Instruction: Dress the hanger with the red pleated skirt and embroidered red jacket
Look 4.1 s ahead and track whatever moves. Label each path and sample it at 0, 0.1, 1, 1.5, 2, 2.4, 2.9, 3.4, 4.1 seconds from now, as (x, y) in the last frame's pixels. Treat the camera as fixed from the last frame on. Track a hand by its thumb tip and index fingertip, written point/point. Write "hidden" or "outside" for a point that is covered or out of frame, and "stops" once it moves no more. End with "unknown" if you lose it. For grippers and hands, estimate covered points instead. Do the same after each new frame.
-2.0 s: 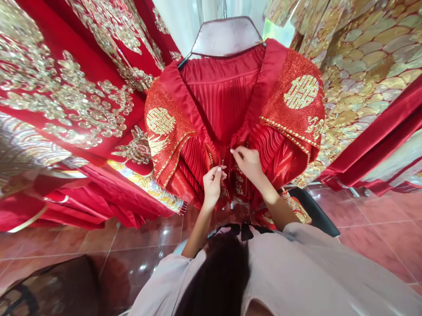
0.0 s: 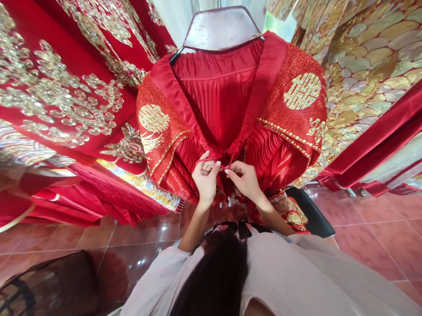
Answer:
left hand: (221, 161)/(212, 152) (218, 163)/(209, 160) (211, 171)/(207, 165) (170, 122)/(169, 141) (224, 134)/(218, 127) (217, 132)/(220, 131) (210, 108)/(196, 107) (183, 97)/(180, 95) (222, 100)/(216, 106)
right hand: (226, 170)/(228, 175) (225, 171)/(226, 175) (226, 171)/(228, 175) (276, 128)/(270, 127) (251, 123)/(242, 118) (241, 116)/(236, 121) (251, 97)/(254, 98) (245, 117)/(244, 115) (224, 96)/(217, 95)

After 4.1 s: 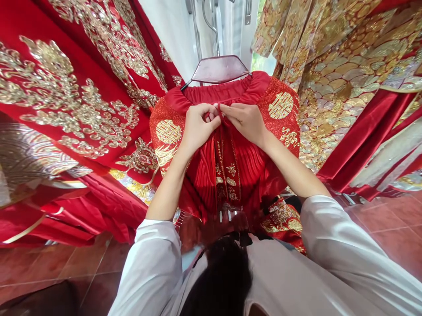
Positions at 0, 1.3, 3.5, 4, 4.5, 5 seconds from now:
red pleated skirt: (226, 147) (226, 147) (228, 133) stops
gold-embroidered red jacket: (282, 221) (282, 221) (282, 221) (284, 222) (290, 226) (230, 204)
left hand: (221, 118)/(217, 122) (216, 117)/(212, 116) (169, 111)/(167, 117) (261, 203)/(263, 200) (268, 221)/(268, 222) (170, 220)/(178, 218)
right hand: (223, 114)/(217, 114) (237, 111)/(245, 114) (287, 86)/(285, 100) (280, 199)/(280, 198) (280, 210)/(288, 215) (236, 180)/(229, 183)

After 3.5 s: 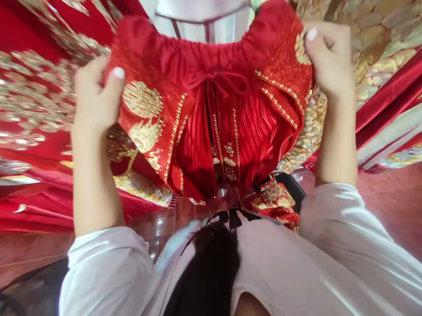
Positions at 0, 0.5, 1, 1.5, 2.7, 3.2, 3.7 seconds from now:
gold-embroidered red jacket: (274, 200) (274, 203) (280, 208) (219, 203) (151, 153) (177, 162) (171, 151)
left hand: (121, 74)/(128, 85) (253, 185)/(255, 182) (259, 204)/(259, 205) (149, 223)/(159, 219) (115, 19)/(153, 62) unknown
right hand: (300, 37)/(294, 61) (271, 180)/(271, 179) (271, 194)/(279, 197) (227, 171)/(219, 173) (178, 72)/(189, 83) (192, 96)/(191, 99) (171, 102)/(180, 108)

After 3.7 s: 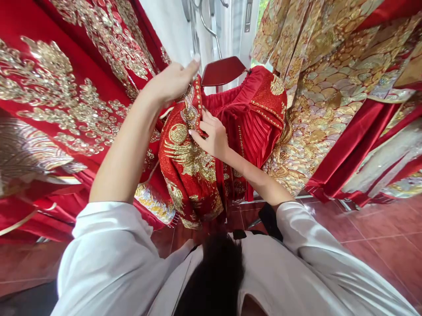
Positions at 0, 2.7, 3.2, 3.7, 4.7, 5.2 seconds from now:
gold-embroidered red jacket: (190, 158) (180, 134) (184, 134) (188, 134) (201, 135) (205, 137)
left hand: (198, 65)/(192, 89) (242, 67)/(242, 62) (243, 45)/(249, 43) (244, 45)/(251, 45) (273, 118)/(277, 109) unknown
right hand: (191, 130)/(195, 134) (247, 70)/(251, 67) unknown

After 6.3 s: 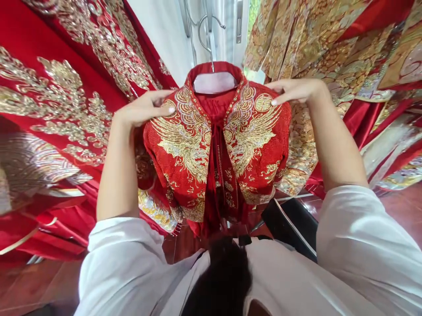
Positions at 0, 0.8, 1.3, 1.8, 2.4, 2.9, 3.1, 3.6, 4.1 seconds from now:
gold-embroidered red jacket: (216, 147) (223, 143) (226, 140) (224, 140) (221, 143) (222, 148) stops
left hand: (182, 107)/(180, 104) (207, 174)/(202, 164) (229, 187)/(230, 181) unknown
right hand: (264, 106)/(256, 104) (238, 165)/(238, 156) (221, 170)/(219, 164) (245, 199)/(248, 198) (238, 206)/(239, 201) (232, 206)/(235, 202) (231, 205)/(234, 202) (230, 204)/(235, 201) (234, 205)/(235, 209)

